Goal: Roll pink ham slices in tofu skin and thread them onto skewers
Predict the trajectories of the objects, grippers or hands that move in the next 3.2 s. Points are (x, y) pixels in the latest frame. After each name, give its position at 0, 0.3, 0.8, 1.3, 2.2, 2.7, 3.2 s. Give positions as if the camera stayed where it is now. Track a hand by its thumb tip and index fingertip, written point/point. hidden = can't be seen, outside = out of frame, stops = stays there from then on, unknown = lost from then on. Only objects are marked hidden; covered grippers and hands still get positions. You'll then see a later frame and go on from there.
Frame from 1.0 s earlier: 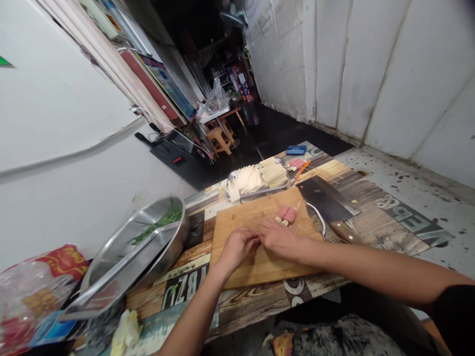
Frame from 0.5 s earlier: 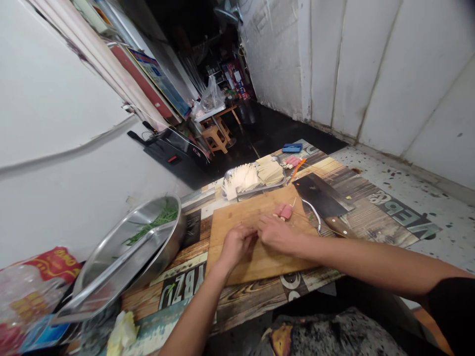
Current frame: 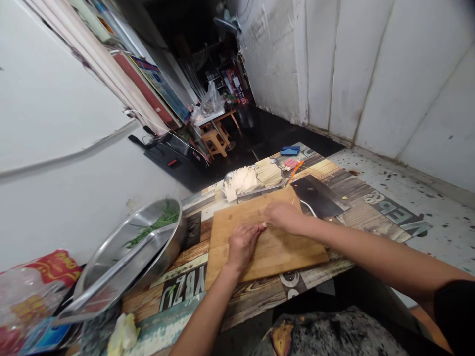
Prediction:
skewer with two pink ham rolls: (282, 213) (282, 213) (271, 243) (273, 245) (266, 240) (265, 233) (276, 213)
single pink ham roll: (260, 227) (260, 226) (259, 228) (258, 228) (258, 228) (258, 228) (270, 209)
left hand: (260, 233)/(264, 227) (261, 232)/(264, 226) (260, 232)/(264, 228) (259, 230)/(263, 226) (258, 230)/(263, 226) (267, 236)/(265, 233) (276, 214)/(273, 214)

